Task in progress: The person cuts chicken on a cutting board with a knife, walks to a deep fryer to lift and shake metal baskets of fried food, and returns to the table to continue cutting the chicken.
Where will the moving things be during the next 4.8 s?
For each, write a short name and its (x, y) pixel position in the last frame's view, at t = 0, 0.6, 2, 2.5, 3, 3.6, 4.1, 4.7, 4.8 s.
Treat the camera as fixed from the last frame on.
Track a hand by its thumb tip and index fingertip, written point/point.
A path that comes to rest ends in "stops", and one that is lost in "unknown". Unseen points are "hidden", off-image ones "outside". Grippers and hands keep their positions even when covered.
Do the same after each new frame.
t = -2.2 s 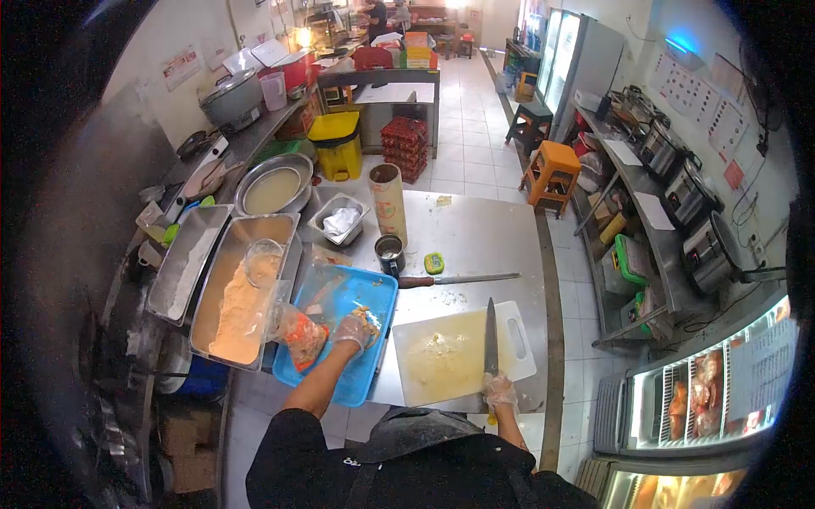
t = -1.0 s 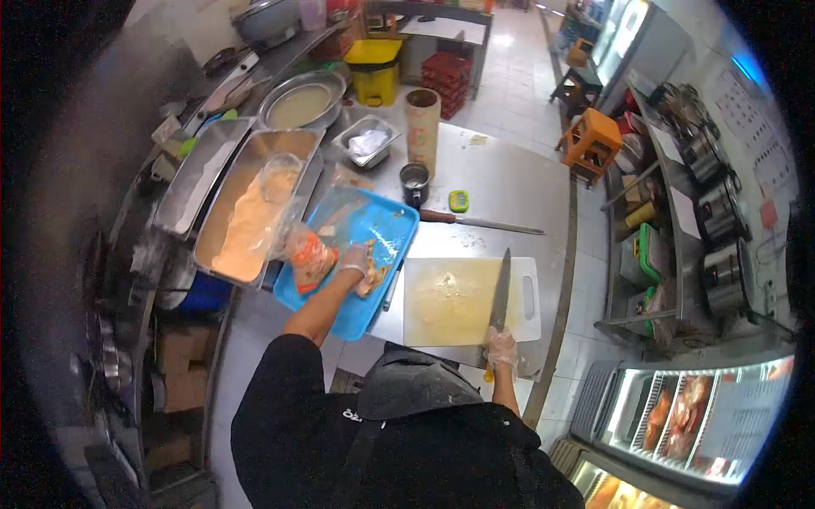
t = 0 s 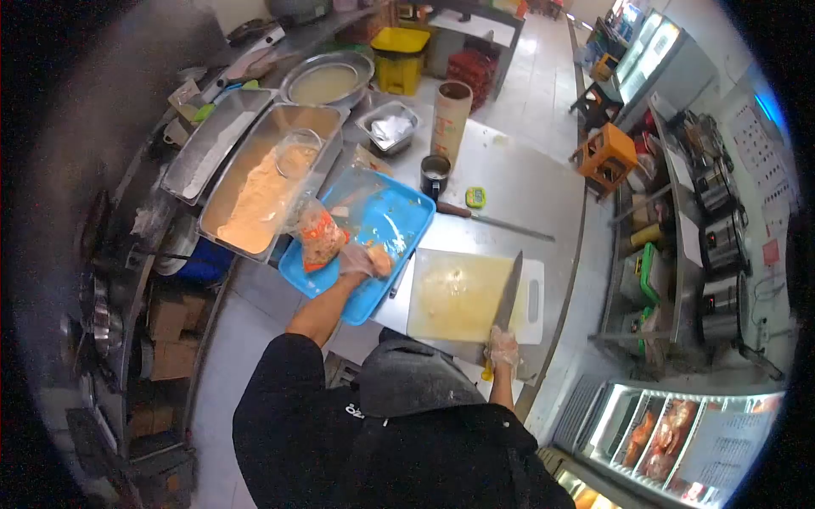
pink raw chicken piece: (378, 258) (373, 245) (351, 257) (376, 247) (373, 252) (367, 241) (368, 254) (472, 298) (475, 298)
left hand: (380, 257)/(370, 255) (378, 245)/(376, 259) (362, 256)/(365, 257) (351, 255)/(337, 243) (366, 250)/(367, 242) (353, 235)/(350, 225) (375, 243)/(378, 245) (472, 306)/(469, 297) (471, 306)/(465, 296)
right hand: (497, 327)/(505, 331) (495, 328)/(505, 331) (363, 259)/(363, 257) (376, 244)/(373, 243) (369, 248)/(373, 250) (374, 238)/(378, 232) (374, 239)/(375, 235) (509, 332)/(515, 330) (508, 337)/(514, 335)

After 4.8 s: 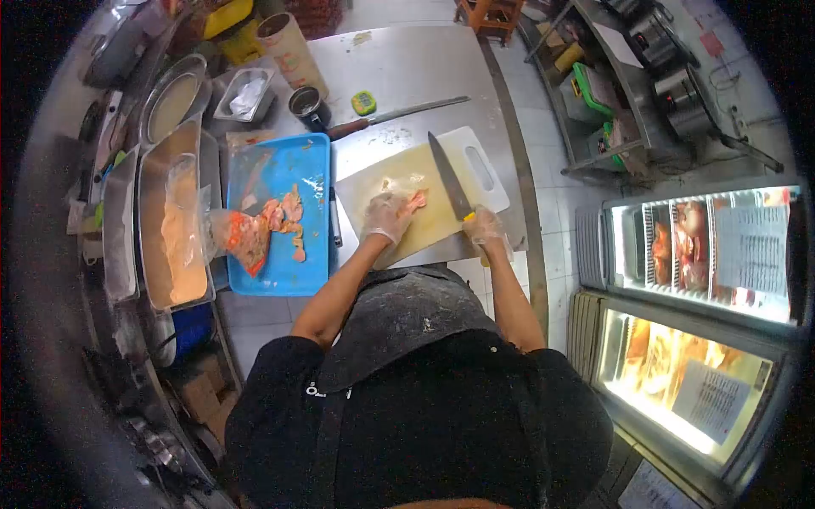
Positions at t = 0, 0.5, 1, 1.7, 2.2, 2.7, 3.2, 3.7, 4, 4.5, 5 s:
yellow-handled chef's knife: (456, 193) (419, 194) (415, 192) (432, 221) (418, 204) (415, 208) (414, 219) (404, 216) (391, 196) (392, 208) (403, 210)
left hand: (416, 210)/(406, 203) (419, 209)/(412, 209) (416, 212)/(409, 208) (416, 213)/(406, 211) (414, 212)/(406, 210) (412, 216)/(404, 215) (401, 220)/(399, 215) (394, 222)/(392, 220) (397, 222)/(394, 219) (397, 229)/(392, 230) (393, 224)/(385, 222)
right hand: (471, 219)/(478, 214) (437, 220)/(442, 218) (436, 214)/(439, 213) (460, 249)/(464, 247) (442, 228)/(449, 232) (437, 230)/(441, 232) (440, 244)/(444, 242) (428, 238)/(433, 236) (410, 215)/(417, 216) (412, 233)/(416, 231) (425, 236)/(430, 231)

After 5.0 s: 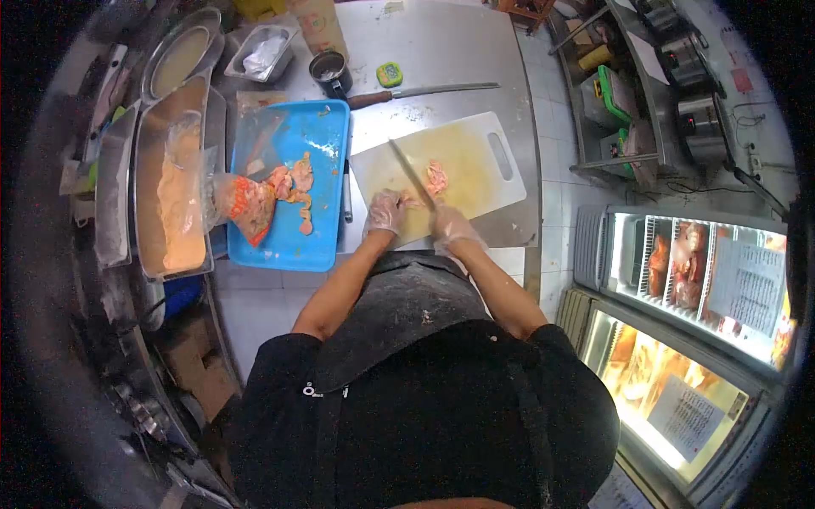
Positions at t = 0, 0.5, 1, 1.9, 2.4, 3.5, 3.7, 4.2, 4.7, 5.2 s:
yellow-handled chef's knife: (423, 192) (428, 202) (442, 185) (451, 192) (457, 199) (487, 200) (470, 200) (474, 192) (469, 209) (456, 205)
pink raw chicken piece: (434, 179) (412, 181) (389, 193) hidden hidden hidden hidden hidden hidden hidden
thin strip of raw chicken: (306, 219) (306, 219) (306, 219) (306, 219) (306, 219) (419, 183) (421, 180) (443, 182) stops
left hand: (407, 204)/(399, 201) (426, 181)/(417, 179) (379, 176)/(392, 175) (230, 174)/(233, 176) (220, 175)/(221, 180) (426, 177)/(423, 184) (422, 189)/(420, 185) (434, 191)/(424, 184) (444, 183)/(437, 180) (437, 189)/(428, 188)
right hand: (440, 221)/(445, 216) (452, 226)/(455, 224) (461, 222)/(463, 217) (459, 224)/(466, 220) (462, 228)/(468, 225) (486, 225)/(492, 223) (471, 231)/(477, 228) (481, 220)/(483, 215) (481, 236)/(486, 233) (471, 231)/(475, 230)

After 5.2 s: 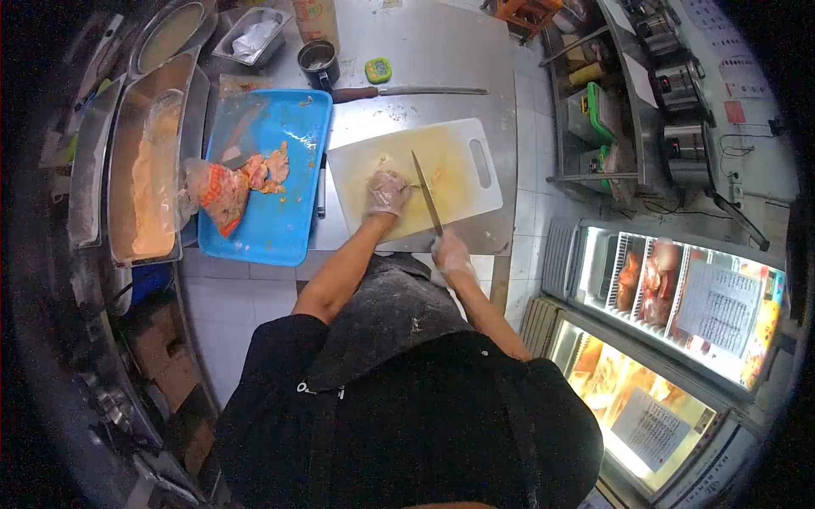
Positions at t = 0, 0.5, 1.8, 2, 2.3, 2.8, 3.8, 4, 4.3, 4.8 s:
yellow-handled chef's knife: (432, 209) (414, 192) (401, 196) (394, 184) (411, 203) (425, 203) (438, 182) (436, 180) (415, 172) (437, 183)
thin strip of raw chicken: (422, 185) (426, 184) (414, 190) (416, 190) (421, 190) (413, 178) (282, 179) hidden hidden hidden
left hand: (414, 191)/(405, 189) (404, 198)/(402, 195) (393, 191)/(389, 196) (398, 191)/(386, 196) (396, 192)/(387, 195) (412, 185)/(406, 173) (294, 179)/(291, 170) (177, 178)/(174, 171) (182, 175)/(192, 184) (272, 166)/(265, 161)
right hand: (445, 236)/(449, 235) (421, 226)/(427, 224) (416, 230)/(422, 230) (411, 215)/(416, 216) (431, 233)/(434, 234) (429, 227)/(438, 222) (442, 213)/(444, 205) (448, 210)/(449, 205) (432, 206)/(433, 201) (446, 218)/(445, 210)

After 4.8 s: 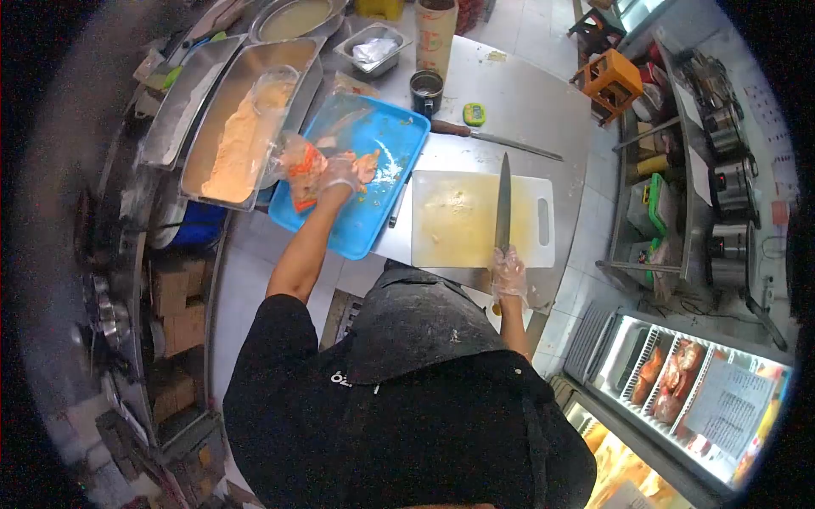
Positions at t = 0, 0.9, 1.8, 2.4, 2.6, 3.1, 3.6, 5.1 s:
yellow-handled chef's knife: (503, 225) (506, 234) (524, 248) (486, 230) (500, 238) (499, 225) (492, 213) (477, 230)
raw chicken piece with skin: (349, 164) (343, 172) (465, 174) (470, 220) (465, 222) (474, 222) (478, 221) (483, 228)
left hand: (363, 165)/(357, 158) (346, 166)/(343, 166) (467, 182)/(471, 172) (471, 222)/(470, 217) (464, 223)/(457, 217) (468, 220)/(464, 215) (485, 227)/(481, 221) (468, 227)/(462, 224)
right hand: (503, 259)/(504, 251) (499, 266)/(505, 260) (513, 277)/(518, 274) (488, 257)/(490, 261) (493, 256)/(492, 258) (499, 248)/(501, 251) (493, 238)/(497, 241) (483, 263)/(484, 265)

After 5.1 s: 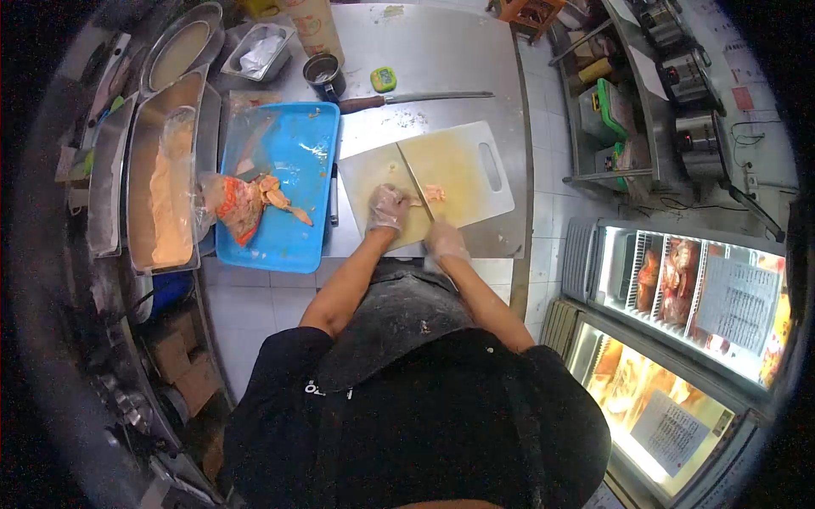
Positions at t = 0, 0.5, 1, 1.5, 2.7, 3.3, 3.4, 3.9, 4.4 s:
yellow-handled chef's knife: (423, 199) (408, 183) (419, 193) (416, 224) (422, 208) (404, 201) (419, 193) (412, 194) (433, 196)
raw chicken piece with skin: (428, 195) (423, 196) (421, 197) (422, 197) (411, 194) (375, 202) (351, 198) hidden hidden
left hand: (410, 201)/(404, 199) (405, 198)/(394, 203) (401, 198)/(392, 203) (397, 196)/(391, 198) (417, 200)/(410, 187) (376, 190)/(380, 187) (356, 192)/(357, 189) (202, 185)/(212, 193) (223, 175)/(219, 172)
right hand: (439, 230)/(441, 230) (421, 211)/(427, 212) (432, 228)/(435, 225) (435, 256)/(441, 254) (442, 239)/(446, 235) (430, 236)/(430, 226) (433, 230)/(435, 222) (424, 229)/(427, 222) (433, 236)/(438, 228)

